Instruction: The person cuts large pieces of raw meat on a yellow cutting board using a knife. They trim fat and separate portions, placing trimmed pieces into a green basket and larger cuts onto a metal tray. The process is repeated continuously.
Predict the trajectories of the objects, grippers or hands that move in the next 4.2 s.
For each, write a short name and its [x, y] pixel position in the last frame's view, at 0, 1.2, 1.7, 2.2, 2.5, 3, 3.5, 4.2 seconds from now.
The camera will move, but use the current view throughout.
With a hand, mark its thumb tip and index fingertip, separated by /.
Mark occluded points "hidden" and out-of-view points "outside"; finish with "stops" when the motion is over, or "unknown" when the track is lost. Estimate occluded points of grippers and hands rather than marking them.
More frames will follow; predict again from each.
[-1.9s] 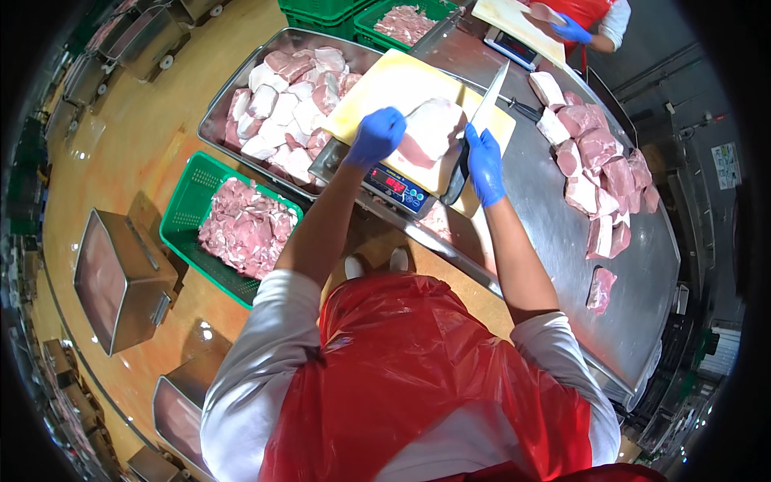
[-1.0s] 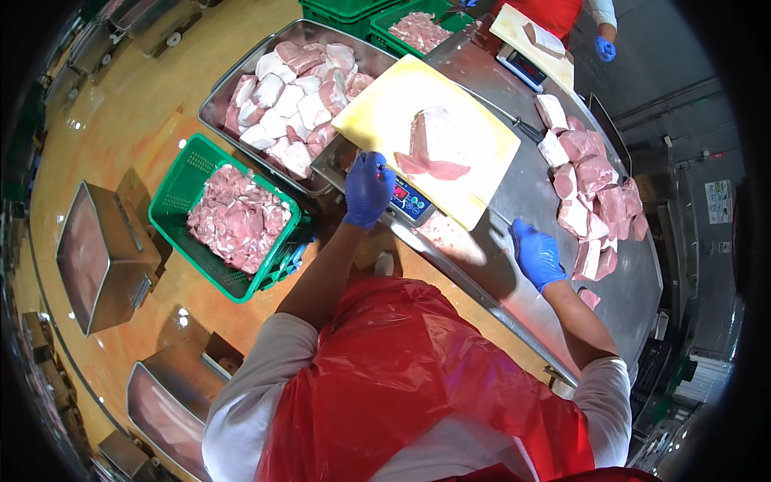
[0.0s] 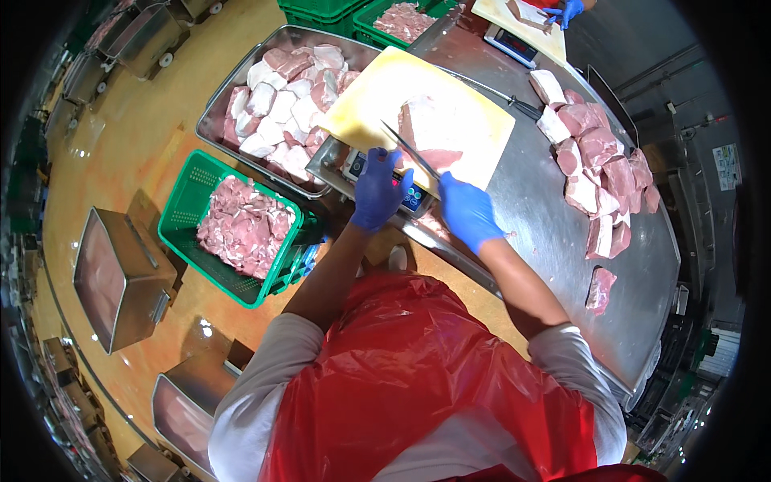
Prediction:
long knife with black handle: [424, 165] [468, 158] [517, 169] [484, 156] [444, 165] [530, 160] [534, 54] [554, 333]
left hand: [403, 169]/[398, 159] [448, 140]/[448, 119] [439, 137]/[445, 121] [411, 166]/[414, 155] [410, 186]/[409, 176] [245, 264]/[236, 254] [271, 203]/[270, 194] [561, 250]/[576, 239]
right hand: [445, 190]/[446, 184] [480, 164]/[474, 159] [535, 173]/[532, 171] [496, 174]/[502, 176] [451, 170]/[448, 167] [521, 168]/[518, 170] [525, 44]/[508, 43] [545, 335]/[538, 335]

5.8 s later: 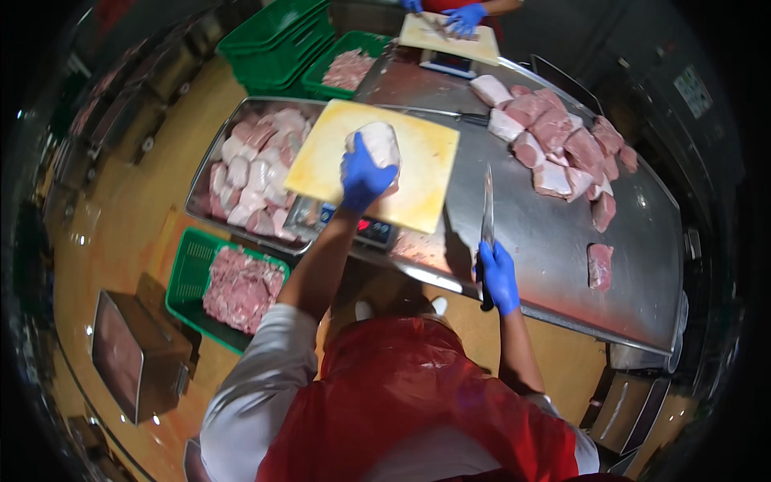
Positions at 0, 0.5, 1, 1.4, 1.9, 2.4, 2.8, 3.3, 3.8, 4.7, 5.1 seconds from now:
long knife with black handle: [488, 229] [380, 191] [455, 206] [367, 191] [407, 177] [457, 176] [392, 187] [414, 158] [460, 182] [424, 147] [444, 120]
left hand: [393, 170]/[362, 137] [355, 198]/[348, 192] [342, 200]/[337, 199] [348, 209]/[344, 200] [339, 177]/[338, 163] [384, 171]/[375, 158] [332, 183]/[336, 164] [310, 223]/[306, 221] [268, 235]/[252, 231] [348, 133]/[342, 120] [364, 182]/[358, 171]
right hand: [485, 245]/[482, 256] [398, 210]/[403, 206] [465, 210]/[462, 203] [387, 196]/[387, 193] [419, 177]/[411, 176] [474, 180]/[471, 177] [407, 195]/[411, 192] [412, 171]/[410, 180] [452, 194]/[447, 199] [419, 147]/[414, 152] [438, 120]/[429, 126]

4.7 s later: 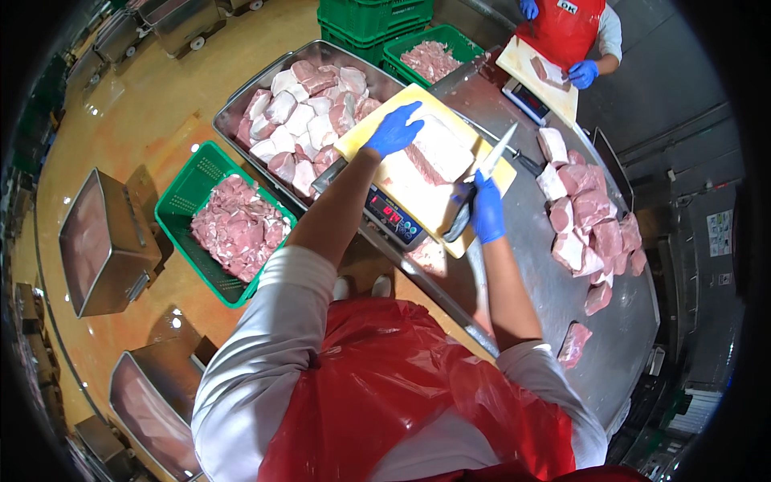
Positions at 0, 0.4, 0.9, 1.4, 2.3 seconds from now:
long knife with black handle: [484, 172] [514, 158] [432, 177] [457, 220] [495, 206]
large fat-capped pork cut: [437, 151] [446, 165] stops
left hand: [420, 123]/[419, 108] [416, 179]/[414, 165] [414, 192]/[413, 185] [391, 183]/[388, 181] [445, 186]/[428, 150]
right hand: [480, 170]/[472, 172] [509, 155]/[498, 156] [430, 197]/[436, 201] [468, 247]/[473, 244] [490, 223]/[486, 228]

